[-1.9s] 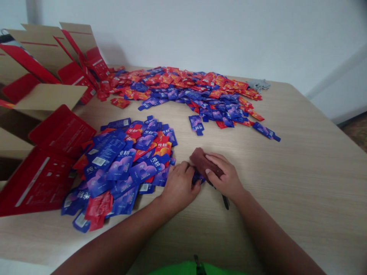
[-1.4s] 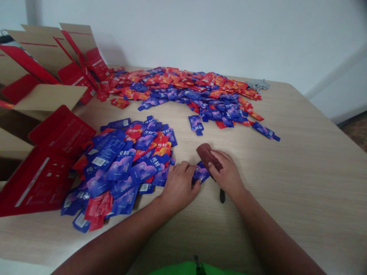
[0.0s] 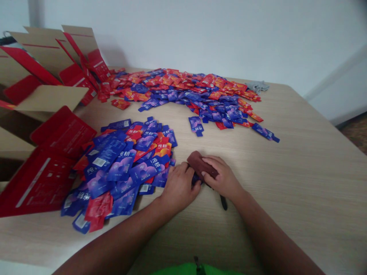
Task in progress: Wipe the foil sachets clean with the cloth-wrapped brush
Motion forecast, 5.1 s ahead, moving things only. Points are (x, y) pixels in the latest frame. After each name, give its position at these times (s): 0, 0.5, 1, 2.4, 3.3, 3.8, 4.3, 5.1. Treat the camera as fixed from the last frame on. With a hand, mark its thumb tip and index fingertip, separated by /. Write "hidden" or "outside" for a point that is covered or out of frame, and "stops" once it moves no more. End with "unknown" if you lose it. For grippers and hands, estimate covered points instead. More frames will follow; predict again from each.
brown cloth-wrapped brush: (204, 167) (210, 160) (203, 170) (211, 161) (216, 157) stops
purple foil sachet: (197, 178) (201, 173) (196, 180) (198, 173) (184, 152) (165, 156) (140, 161) (140, 161)
left hand: (198, 182)/(197, 172) (198, 182)/(198, 171) (198, 182)/(197, 170) (195, 180)/(191, 157) (180, 158)/(180, 157) unknown
right hand: (205, 173)/(201, 160) (211, 164)/(210, 153) (205, 175)/(200, 161) (213, 166)/(207, 156) (217, 160)/(216, 151) stops

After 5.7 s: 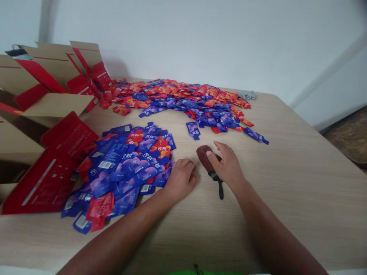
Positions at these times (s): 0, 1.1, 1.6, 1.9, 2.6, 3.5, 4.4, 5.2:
purple foil sachet: (193, 130) hidden (194, 129) (197, 125) (201, 147) (198, 165) (199, 166) (201, 166)
left hand: (193, 176)/(197, 172) (193, 178)/(197, 174) (193, 178)/(197, 174) (194, 177)/(197, 174) (195, 169)/(191, 157) (194, 164)/(190, 166) (191, 164)/(187, 172) (193, 166)/(187, 176)

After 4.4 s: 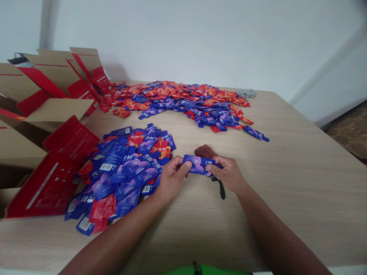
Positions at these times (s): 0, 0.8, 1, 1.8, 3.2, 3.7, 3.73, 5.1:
purple foil sachet: (199, 165) (201, 165) (201, 166) (203, 168) (200, 186) (196, 176) (196, 176) (197, 154)
left hand: (191, 163)/(187, 171) (193, 165)/(187, 176) (194, 166)/(187, 176) (197, 167)/(192, 174) (200, 170)/(194, 179) (193, 161)/(190, 172) (193, 161)/(190, 172) (195, 163)/(191, 174)
right hand: (206, 166)/(210, 171) (212, 160)/(214, 166) (212, 160)/(214, 167) (207, 162)/(209, 173) (204, 164)/(208, 174) (201, 165)/(206, 176) (201, 165)/(206, 176) (205, 162)/(206, 173)

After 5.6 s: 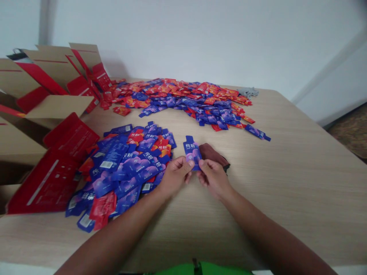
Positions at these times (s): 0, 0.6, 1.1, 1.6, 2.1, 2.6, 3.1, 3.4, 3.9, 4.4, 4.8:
purple foil sachet: (193, 154) (198, 160) (199, 171) (198, 175) (200, 184) (195, 166) (194, 163) (193, 155) (193, 154) (196, 150) (197, 153)
left hand: (194, 162)/(189, 172) (199, 171)/(197, 168) (196, 162)/(190, 173) (197, 162)/(192, 172) (200, 167)/(195, 175) (191, 157)/(190, 166) (193, 158)/(189, 168) (194, 161)/(189, 170) (193, 160)/(192, 169) (198, 164)/(195, 172) (198, 165)/(196, 176)
right hand: (201, 161)/(199, 168) (203, 162)/(197, 169) (205, 160)/(207, 172) (205, 160)/(206, 171) (203, 160)/(202, 168) (203, 162)/(202, 173) (203, 160)/(200, 169) (203, 162)/(203, 173) (204, 160)/(201, 169) (202, 163)/(202, 172) (204, 164)/(202, 173)

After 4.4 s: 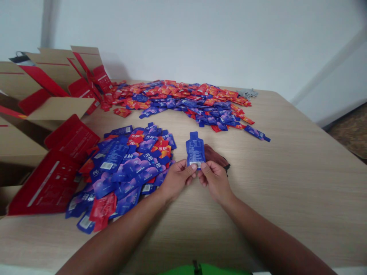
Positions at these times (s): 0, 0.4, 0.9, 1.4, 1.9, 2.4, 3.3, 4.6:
brown cloth-wrapped brush: (216, 157) (216, 157) (216, 157) (214, 158) (220, 156) (204, 183) (195, 166) (199, 167)
purple foil sachet: (196, 151) (197, 154) (192, 153) (196, 160) (201, 175) (206, 183) (197, 174) (198, 169)
left hand: (197, 165)/(195, 173) (198, 166)/(196, 176) (193, 160)/(191, 169) (198, 166)/(194, 175) (204, 189)/(206, 185) (205, 191)/(208, 186) (221, 216)/(211, 185) (221, 215)/(211, 185)
right hand: (202, 163)/(201, 173) (203, 165)/(202, 174) (215, 158)/(210, 163) (211, 161)/(209, 149) (219, 156)/(217, 147) (211, 176)/(197, 165) (205, 169)/(195, 161) (213, 168)/(203, 156)

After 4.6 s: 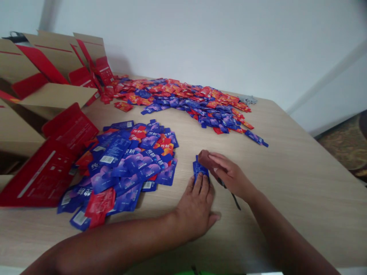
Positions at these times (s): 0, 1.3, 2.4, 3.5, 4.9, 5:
brown cloth-wrapped brush: (212, 163) (202, 155) (207, 176) (202, 157) (199, 161) (199, 158)
right hand: (217, 168)/(207, 156) (206, 161)/(197, 152) (213, 185)/(204, 170) (207, 163)/(198, 152) (204, 167)/(195, 157) (202, 164)/(194, 155)

